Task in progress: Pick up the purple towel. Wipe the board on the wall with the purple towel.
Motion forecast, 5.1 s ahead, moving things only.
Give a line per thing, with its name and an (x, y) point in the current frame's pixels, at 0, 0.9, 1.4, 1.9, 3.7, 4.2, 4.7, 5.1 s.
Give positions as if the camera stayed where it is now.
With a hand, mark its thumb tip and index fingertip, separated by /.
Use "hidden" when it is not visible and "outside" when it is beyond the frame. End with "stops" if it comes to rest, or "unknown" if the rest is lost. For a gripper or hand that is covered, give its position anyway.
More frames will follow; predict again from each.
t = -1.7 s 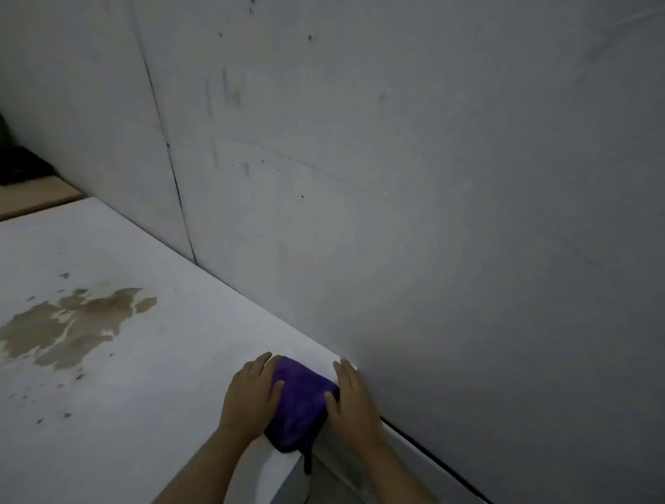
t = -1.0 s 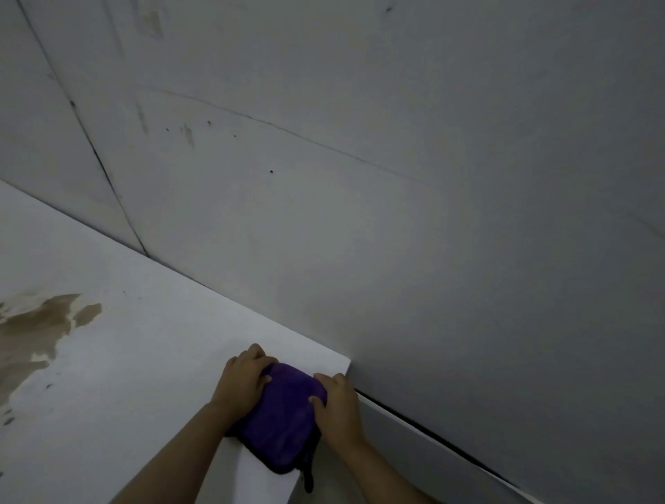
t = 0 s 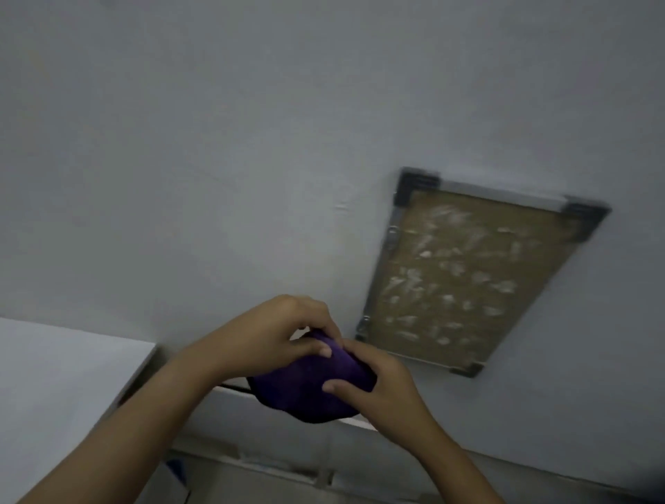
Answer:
purple towel: (306, 382) (569, 375) (548, 275) (528, 288) (518, 294) (480, 300) (484, 287) (468, 281)
left hand: (332, 346)/(343, 346) (479, 274)/(492, 222) (373, 281)/(407, 183) (378, 270)/(412, 179) unknown
right hand: (319, 383)/(317, 340) (621, 339)/(649, 313) (498, 242)/(534, 219) (508, 260)/(526, 233) (514, 262)/(536, 241) (477, 268)/(490, 245) (487, 257)/(501, 236) (468, 251)/(481, 231)

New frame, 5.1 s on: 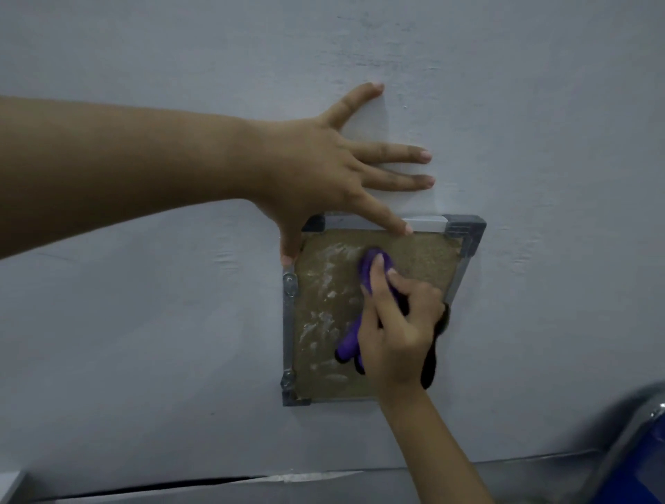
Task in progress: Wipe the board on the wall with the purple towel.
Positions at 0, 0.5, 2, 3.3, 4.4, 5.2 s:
purple towel: (382, 315) (366, 336) (342, 329) (346, 322) (347, 308) (432, 329)
left hand: (286, 262)/(413, 219) (294, 257)/(407, 213) (294, 254)/(410, 210) (290, 248)/(409, 210) (292, 245)/(408, 209) (297, 269)/(431, 241)
right hand: (377, 282)/(385, 260) (360, 302)/(354, 281) (340, 288)/(328, 271) (341, 290)/(331, 270) (340, 272)/(332, 250) (437, 297)/(446, 279)

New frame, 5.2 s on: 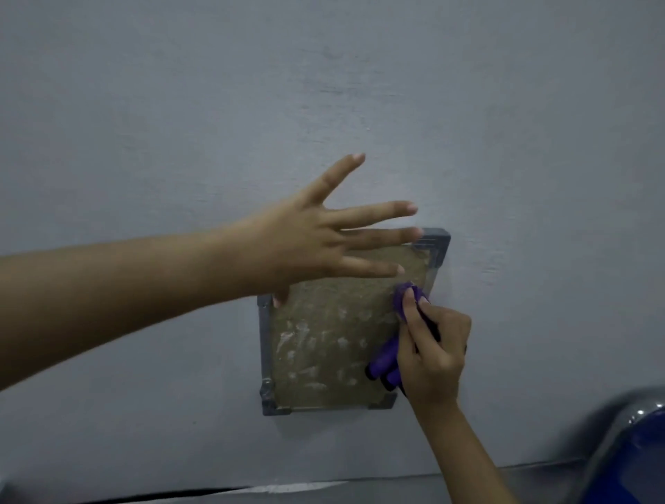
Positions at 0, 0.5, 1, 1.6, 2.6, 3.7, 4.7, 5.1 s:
purple towel: (403, 338) (394, 372) (400, 367) (393, 381) (398, 385) (374, 362) (360, 349) (345, 354)
left hand: (273, 280)/(397, 254) (281, 280)/(401, 247) (280, 276)/(400, 250) (279, 284)/(401, 246) (283, 267)/(400, 247) (252, 332)/(280, 237) (248, 331)/(284, 239) (251, 330)/(285, 241)
right hand: (409, 307)/(416, 289) (393, 350)/(390, 328) (401, 331)/(404, 309) (392, 363)/(389, 339) (399, 350)/(403, 330) (368, 336)/(364, 319) (362, 315)/(366, 296) (346, 323)/(350, 305)

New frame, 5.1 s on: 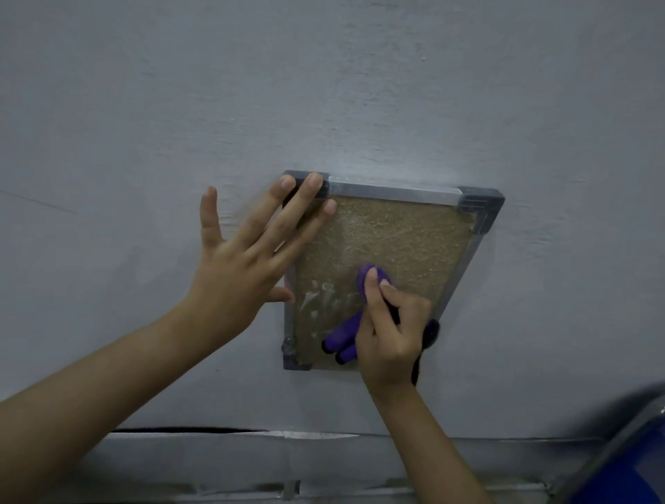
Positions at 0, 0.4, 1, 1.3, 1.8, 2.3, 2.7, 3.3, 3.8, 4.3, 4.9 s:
purple towel: (372, 320) (355, 325) (339, 347) (335, 338) (329, 355) (336, 353) (339, 361) (338, 367) (335, 354) (340, 370) (360, 390)
left hand: (275, 289)/(316, 196) (280, 293)/(318, 194) (282, 297)/(319, 197) (282, 297)/(320, 196) (276, 296)/(320, 198) (272, 297)/(319, 201) (271, 296)/(318, 199) (286, 342)/(310, 251) (287, 331)/(305, 247) (285, 335)/(307, 248) (283, 340)/(309, 249)
right hand: (374, 288)/(381, 271) (351, 300)/(353, 279) (338, 321)/(327, 304) (328, 313)/(318, 296) (324, 331)/(310, 315) (322, 327)/(310, 310) (329, 338)/(315, 322) (326, 355)/(313, 337) (326, 335)/(316, 316) (324, 361)/(317, 342) (357, 356)/(352, 332)

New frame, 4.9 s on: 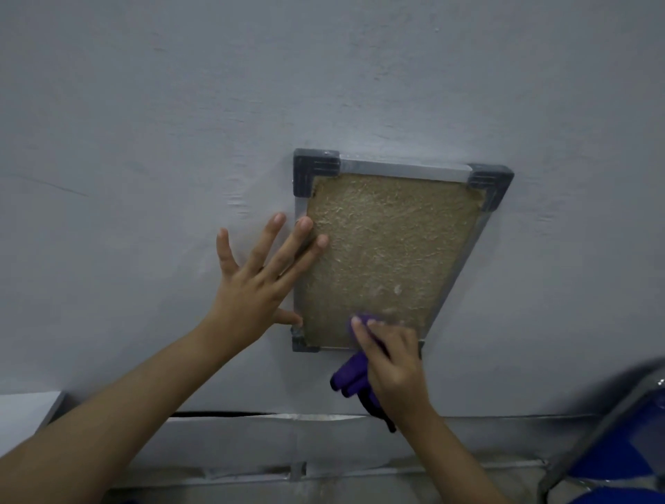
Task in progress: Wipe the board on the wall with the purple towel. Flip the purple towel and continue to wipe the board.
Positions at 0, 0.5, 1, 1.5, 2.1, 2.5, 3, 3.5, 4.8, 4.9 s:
purple towel: (369, 367) (380, 348) (392, 360) (384, 368) (379, 377) (386, 359) (374, 390) (377, 404) (411, 372) (395, 376)
left hand: (292, 322)/(317, 231) (292, 327)/(318, 231) (292, 325)/(318, 231) (292, 325)/(318, 230) (292, 325)/(320, 232) (293, 322)/(320, 231) (293, 325)/(317, 233) (329, 351)/(330, 303) (433, 369)/(397, 334) (417, 373)/(368, 337)
right hand: (365, 335)/(361, 312) (381, 324)/(374, 306) (385, 343)/(374, 324) (381, 353)/(370, 333) (385, 351)/(385, 332) (382, 350)/(397, 332) (375, 356)/(381, 333) (411, 362)/(389, 333) (422, 339)/(406, 327) (414, 342)/(384, 337)

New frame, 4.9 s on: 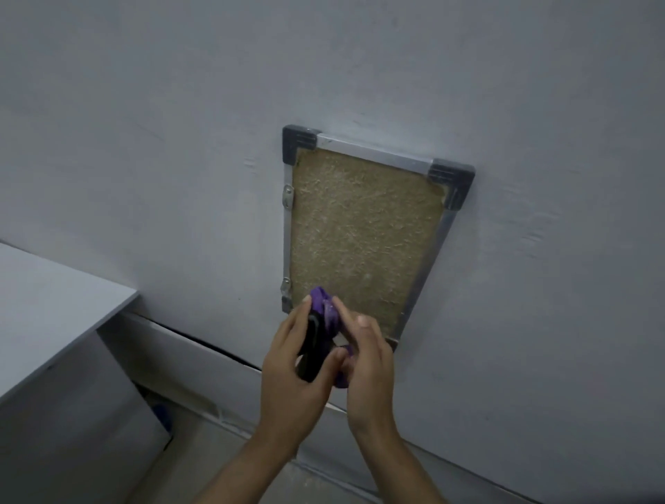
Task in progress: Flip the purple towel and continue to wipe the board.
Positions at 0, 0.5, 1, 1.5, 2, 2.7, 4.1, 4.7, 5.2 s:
purple towel: (324, 335) (252, 252) (306, 214) (311, 208) (289, 243) (291, 200) (282, 207) (276, 160) (289, 173)
left hand: (345, 340)/(315, 295) (251, 220)/(233, 205) (336, 218)/(320, 184) (355, 212)/(330, 179) (313, 244)/(322, 224) (331, 203)/(316, 177) (308, 203)/(320, 187) (299, 156)/(309, 139) (305, 167)/(319, 153)
right hand: (348, 310)/(329, 300) (421, 248)/(416, 226) (435, 206)/(466, 169) (428, 208)/(462, 170) (431, 209)/(461, 171) (430, 209)/(462, 170) (435, 209)/(464, 166) stops

